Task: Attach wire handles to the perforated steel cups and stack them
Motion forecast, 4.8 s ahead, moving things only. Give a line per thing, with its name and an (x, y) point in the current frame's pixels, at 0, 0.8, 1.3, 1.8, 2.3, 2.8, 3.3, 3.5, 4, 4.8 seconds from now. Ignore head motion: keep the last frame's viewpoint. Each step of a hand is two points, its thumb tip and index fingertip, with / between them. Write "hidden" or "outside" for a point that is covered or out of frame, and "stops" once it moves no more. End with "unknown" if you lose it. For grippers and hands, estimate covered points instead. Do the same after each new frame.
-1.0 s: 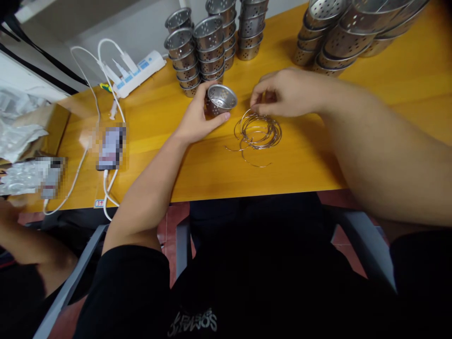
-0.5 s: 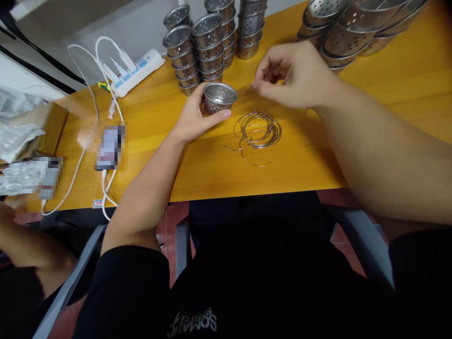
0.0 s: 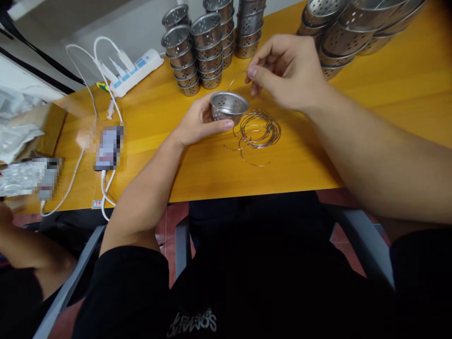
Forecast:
perforated steel cup: (229, 107) (228, 111) (230, 112) (222, 100) (221, 101) (215, 100) (214, 96) (213, 95) (215, 93) (214, 99)
curved wire handle: (242, 74) (238, 92) (242, 96) (247, 78) (246, 79) (245, 81) (245, 80) (246, 82) stops
left hand: (225, 135)/(234, 103) (230, 140)/(233, 104) (231, 140)/(236, 104) (228, 123)/(222, 84) (226, 125)/(221, 83) (229, 122)/(219, 82) (222, 116)/(214, 79) (224, 117)/(213, 79) (220, 117)/(213, 75) (226, 121)/(215, 81)
right hand: (236, 77)/(250, 78) (237, 98)/(238, 100) (236, 101)/(237, 101) (234, 90)/(249, 85) (235, 92)/(250, 86) (235, 94)/(248, 88) (239, 95)/(248, 89) (239, 97)/(248, 89) (243, 96)/(248, 91) (239, 98)/(247, 92)

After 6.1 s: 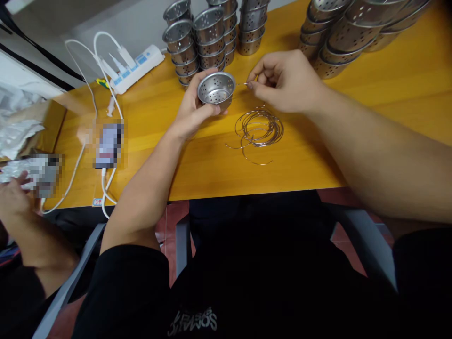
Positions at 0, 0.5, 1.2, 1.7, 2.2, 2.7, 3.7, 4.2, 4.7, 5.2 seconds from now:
perforated steel cup: (215, 90) (214, 90) (223, 100) (225, 99) (227, 99) (227, 98) (225, 99) (223, 100) stops
curved wire handle: (246, 83) (246, 84) (237, 87) (238, 86) (240, 85) (239, 84) (238, 93) (236, 98) (234, 102) (231, 103)
left hand: (210, 117)/(215, 74) (219, 113)/(219, 72) (226, 119)/(224, 86) (224, 124)/(224, 85) (233, 122)/(226, 84) (233, 122)/(226, 85) (234, 114)/(228, 94) (233, 111)/(229, 99) (234, 125)/(228, 99) (236, 121)/(228, 99)
right hand: (240, 97)/(250, 90) (239, 99)/(249, 92) (225, 96)/(234, 93) (227, 96)/(237, 94) (236, 96)/(238, 92) (230, 96)/(239, 93) (230, 94)/(235, 99) (237, 108)/(240, 102) (221, 110)/(240, 100) (218, 108)/(237, 102)

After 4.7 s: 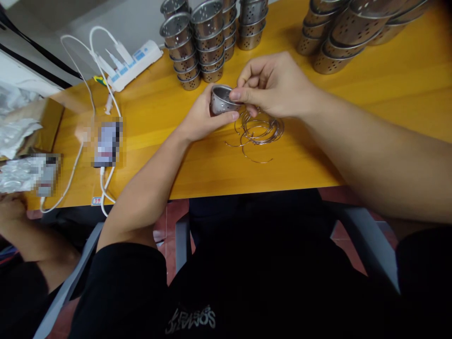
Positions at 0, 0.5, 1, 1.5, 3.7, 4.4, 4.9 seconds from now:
left hand: (233, 123)/(226, 95) (235, 118)/(227, 96) (234, 116)/(225, 88) (230, 112)/(221, 82) (230, 106)/(224, 94) (220, 99)/(217, 85) (198, 86)/(186, 55)
right hand: (219, 107)/(238, 97) (216, 105)/(236, 98) (226, 91)/(229, 87) (233, 91)/(228, 93) unknown

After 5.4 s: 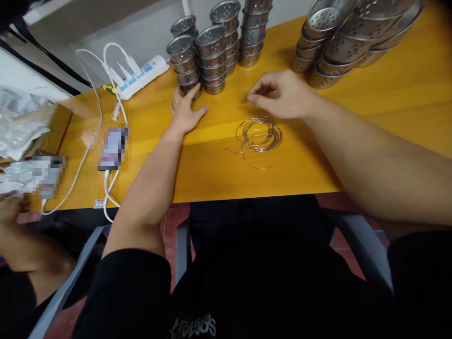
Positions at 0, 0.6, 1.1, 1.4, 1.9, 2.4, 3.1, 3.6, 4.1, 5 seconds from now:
stack of perforated steel cups: (185, 66) (174, 68) stops
stack of perforated steel cups: (213, 60) (213, 60) (213, 60) (211, 62) (203, 84) (198, 83) (197, 71) stops
perforated steel cup: hidden hidden hidden hidden hidden (239, 71) (218, 103) (214, 99) stops
perforated steel cup: hidden hidden hidden hidden hidden (245, 51) (224, 92) (251, 76) (234, 103) (234, 103)
left hand: (207, 112)/(197, 87) (194, 92)/(180, 98) (197, 87)/(180, 88) (208, 96)/(194, 88) (215, 107)/(200, 75) (212, 98)/(203, 99) (233, 120)/(224, 87) (223, 116)/(213, 88) (222, 114)/(212, 83) (224, 114)/(216, 82)
right hand: (238, 106)/(247, 101) (240, 107)/(246, 103) (233, 82)/(230, 30) (212, 72)/(213, 49) (208, 96)/(216, 75) (236, 83)/(256, 66) (213, 112)/(217, 109) (244, 91)/(245, 86) (233, 105)/(233, 97) (265, 122)/(264, 122)

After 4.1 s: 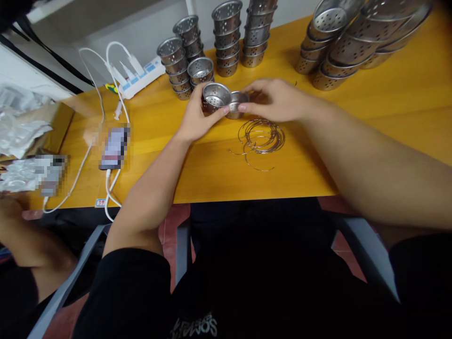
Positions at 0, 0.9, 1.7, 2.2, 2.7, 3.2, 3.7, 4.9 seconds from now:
perforated steel cup: (215, 98) (216, 97) (213, 91) (211, 91) (210, 93) (212, 94) (217, 99) (236, 106)
curved wire handle: hidden hidden hidden (259, 124) (258, 116) (256, 96) (255, 81) (243, 96)
left hand: (225, 114)/(215, 84) (227, 115)/(219, 82) (222, 110)/(211, 72) (215, 108)/(206, 69) (219, 109)/(214, 74) (216, 119)/(213, 80) (215, 130)/(214, 86) (246, 136)/(239, 89)
right hand: (237, 106)/(236, 97) (268, 123)/(267, 123) (263, 124)/(263, 123) (265, 125)/(262, 127) (263, 119)/(261, 117) (252, 106)/(259, 102) (252, 80)/(254, 82) (230, 96)/(247, 92)

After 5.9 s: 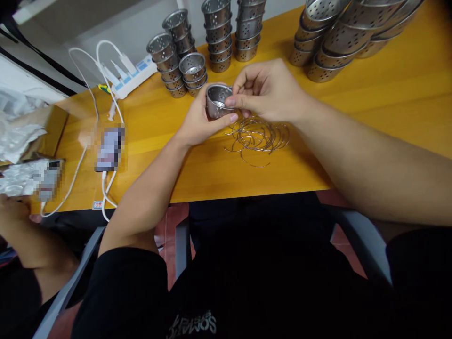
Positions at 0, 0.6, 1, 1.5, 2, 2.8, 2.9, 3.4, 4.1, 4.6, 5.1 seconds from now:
perforated steel cup: (220, 101) (220, 100) (219, 100) (214, 97) (214, 96) (266, 52) (267, 52) (273, 65) stops
perforated steel cup: (228, 101) (228, 101) (228, 101) (228, 101) (228, 101) (228, 101) (228, 101) (228, 101) (214, 101) (216, 103) (217, 105)
curved wire handle: hidden hidden hidden hidden (299, 102) (299, 102) (299, 102) (299, 102) (297, 104) (263, 113) (255, 124)
left hand: (231, 126)/(226, 91) (233, 124)/(225, 89) (231, 124)/(224, 89) (227, 112)/(216, 80) (233, 111)/(221, 78) (227, 112)/(221, 86) (230, 117)/(224, 94) (227, 127)/(222, 111) (226, 117)/(211, 84) (228, 119)/(215, 90) (225, 120)/(216, 92)
right hand: (219, 110)/(235, 102) (217, 108)/(234, 102) (212, 110)/(230, 102) (222, 100)/(224, 93) (223, 117)/(209, 108) (265, 59)/(264, 56) (269, 65)/(266, 61) (274, 75)/(273, 66) (277, 100)/(276, 98) (264, 106)/(259, 109) (256, 127)/(255, 126)

